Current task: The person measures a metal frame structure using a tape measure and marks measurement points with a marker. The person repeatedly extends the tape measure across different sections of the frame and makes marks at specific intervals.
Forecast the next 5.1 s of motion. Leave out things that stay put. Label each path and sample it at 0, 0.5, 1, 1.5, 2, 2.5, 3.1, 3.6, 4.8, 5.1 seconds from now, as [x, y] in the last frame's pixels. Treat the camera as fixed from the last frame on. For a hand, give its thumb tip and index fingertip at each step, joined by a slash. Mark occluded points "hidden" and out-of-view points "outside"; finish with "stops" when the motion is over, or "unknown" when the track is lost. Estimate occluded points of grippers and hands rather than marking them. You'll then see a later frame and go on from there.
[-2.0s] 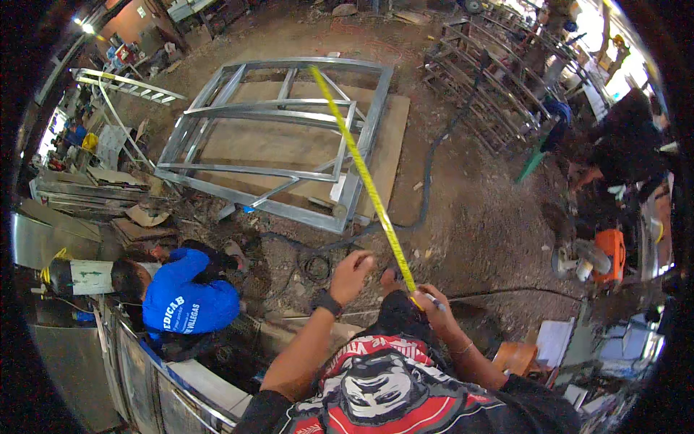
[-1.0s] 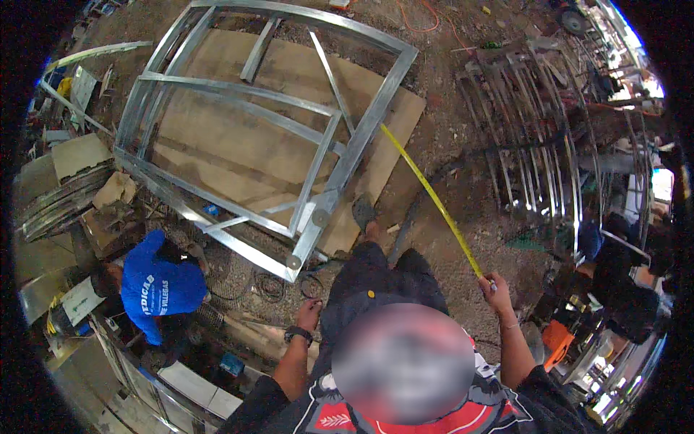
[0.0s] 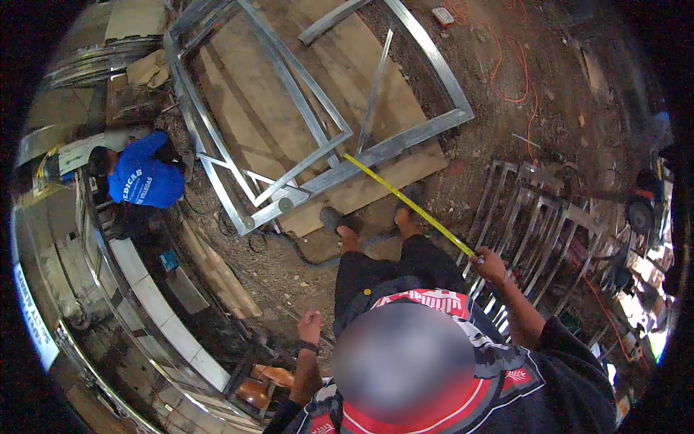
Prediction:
yellow tape measure: [419, 210] [420, 205] [419, 203] [431, 202] [441, 196] [452, 186] [459, 182] [476, 172] [173, 350] [200, 389]
white marker pen: [479, 259] [482, 249] [474, 246] [481, 251] [483, 246] [488, 244] [489, 244] [497, 233] [251, 335] [228, 361]
left hand: [317, 313]/[318, 311] [331, 317]/[331, 316] [330, 317]/[330, 315] [329, 308]/[329, 309] [330, 305]/[329, 302] [327, 303]/[326, 300] [321, 303]/[321, 299] [319, 298]/[318, 295] [256, 348]/[253, 336] [228, 360]/[231, 354]
right hand: [469, 258]/[476, 254] [471, 249]/[479, 243] [465, 247]/[473, 243] [472, 250]/[479, 248] [475, 247]/[484, 243] [479, 242]/[488, 241] [481, 241]/[490, 241] [491, 231]/[497, 233] [249, 346]/[249, 335] [230, 373]/[224, 362]

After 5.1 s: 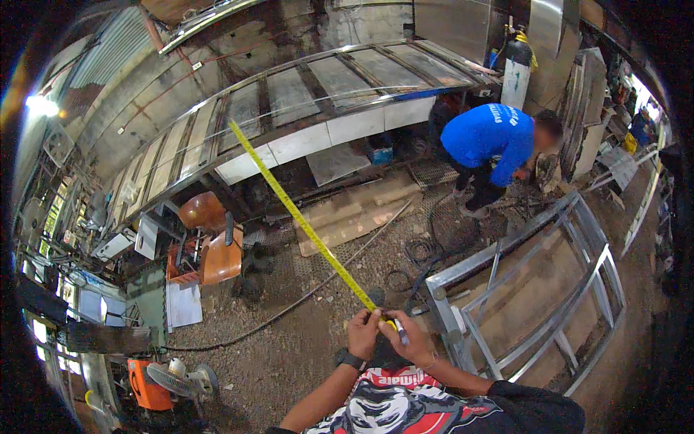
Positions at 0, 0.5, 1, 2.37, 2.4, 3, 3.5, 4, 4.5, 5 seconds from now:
yellow tape measure: [314, 239] [272, 148] [261, 109] [287, 102] [288, 101] [286, 102] [281, 108] [277, 112] [278, 113] [273, 118]
white marker pen: [400, 331] [361, 212] [389, 147] [412, 103] [413, 103] [413, 104] [389, 102] [392, 103] [392, 102] [370, 101]
left hand: [377, 311]/[381, 313] [312, 204]/[322, 207] [276, 151]/[282, 156] [287, 122]/[289, 127] [287, 121]/[289, 126] [288, 122]/[289, 128] [285, 127]/[287, 133] [282, 132]/[284, 137] [283, 132]/[286, 136] [279, 138]/[282, 143]
right hand: [381, 327]/[387, 316] [348, 204]/[351, 193] [373, 140]/[374, 139] [407, 100]/[410, 101] [407, 100]/[410, 101] [408, 101]/[411, 102] [382, 99]/[385, 100] [384, 100]/[388, 103] [385, 100]/[388, 102] [360, 100]/[363, 101]

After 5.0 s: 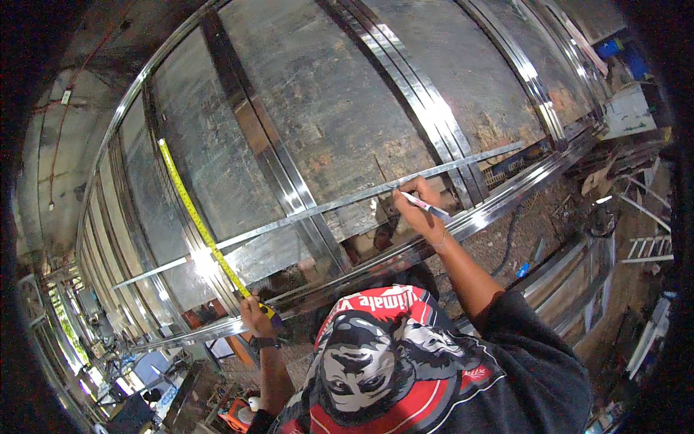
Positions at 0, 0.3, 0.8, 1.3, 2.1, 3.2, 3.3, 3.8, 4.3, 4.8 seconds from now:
yellow tape measure: [203, 231] [199, 248] [200, 250] [197, 247] [206, 233] [241, 211] [240, 211] [262, 204] [277, 219] [282, 213]
white marker pen: [424, 205] [416, 206] [414, 205] [421, 204] [348, 224] [343, 228] [343, 228] [369, 235] [374, 196] [373, 202]
left hand: [248, 298]/[256, 298] [245, 308]/[254, 306] [244, 306]/[254, 306] [245, 307]/[254, 302] [231, 301]/[236, 296] [225, 287]/[227, 285] [225, 287]/[227, 286] [227, 282]/[229, 283] [225, 247]/[224, 248] [228, 238]/[228, 235]
right hand: [395, 192]/[404, 192] [389, 194]/[398, 194] [388, 195]/[397, 193] [389, 192]/[398, 193] [319, 216]/[328, 213] [320, 217]/[328, 215] [319, 217]/[327, 215] [342, 215]/[349, 209] [358, 185]/[351, 176] [360, 185]/[355, 180]

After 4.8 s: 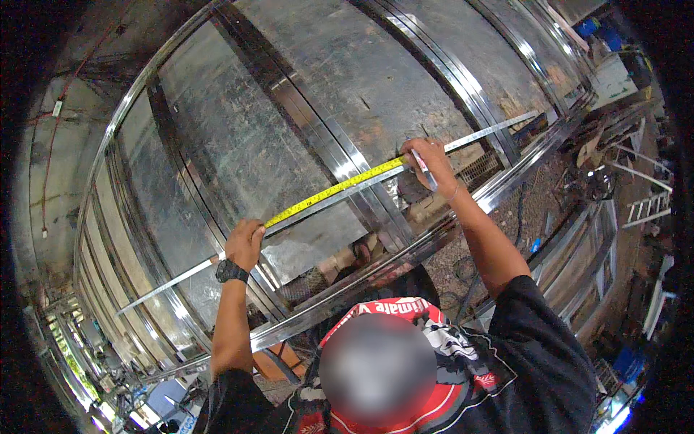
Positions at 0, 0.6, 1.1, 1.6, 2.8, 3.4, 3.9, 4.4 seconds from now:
yellow tape measure: [329, 192] [334, 191] [342, 186] [350, 183] stops
white marker pen: [424, 169] [422, 169] [423, 173] [421, 208] [386, 219] [377, 220] [382, 210] [380, 212]
left hand: [262, 230]/[260, 228] [298, 217]/[297, 208] [300, 212]/[298, 208] [301, 211]/[300, 207] [305, 209]/[303, 203] stops
right hand: [408, 154]/[406, 149] [411, 160]/[405, 152] [412, 157]/[406, 151] [407, 185]/[408, 170] [371, 202]/[369, 187] [359, 207]/[355, 192] [353, 200]/[360, 198] [351, 199]/[359, 198]

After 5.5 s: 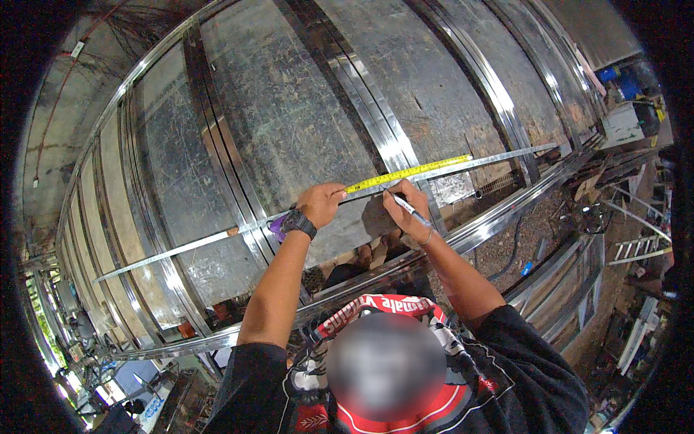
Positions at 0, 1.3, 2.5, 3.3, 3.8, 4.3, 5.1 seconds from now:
yellow tape measure: [390, 177] [387, 178] [387, 177] [387, 178] [389, 177] [390, 176] [353, 163]
white marker pen: [410, 209] [401, 206] [404, 207] [393, 204] [394, 204] [424, 259] [416, 255]
left hand: [343, 193]/[344, 191] [346, 193]/[346, 190] [346, 193]/[344, 188] [348, 193]/[347, 188] [348, 194]/[348, 188] [343, 193]/[342, 188] [295, 204]/[291, 198]
right hand: [386, 195]/[393, 194] [377, 196]/[385, 194] [376, 198]/[383, 197] [367, 198]/[374, 195] [369, 198]/[376, 194] [404, 239]/[408, 226] [400, 238]/[402, 224]

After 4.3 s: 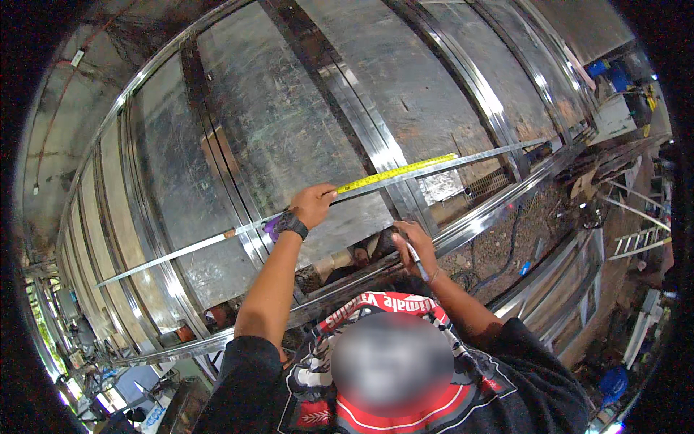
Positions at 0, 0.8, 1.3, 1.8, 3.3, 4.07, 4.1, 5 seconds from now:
yellow tape measure: [380, 177] [343, 165] [311, 161] [314, 180] [323, 179] stops
white marker pen: [414, 255] [407, 252] [404, 235] [384, 240] [418, 230] [401, 212] stops
left hand: [334, 195]/[333, 190] [288, 206]/[285, 201] [271, 216]/[272, 217] [267, 221]/[268, 216] [268, 213]/[268, 214] [271, 218]/[270, 217] [270, 217]/[270, 217] [267, 214]/[266, 210]
right hand: [394, 237]/[398, 224] [390, 236]/[392, 222] [384, 222]/[390, 216] [364, 216]/[367, 214] [395, 209]/[395, 203] [372, 198]/[380, 198] stops

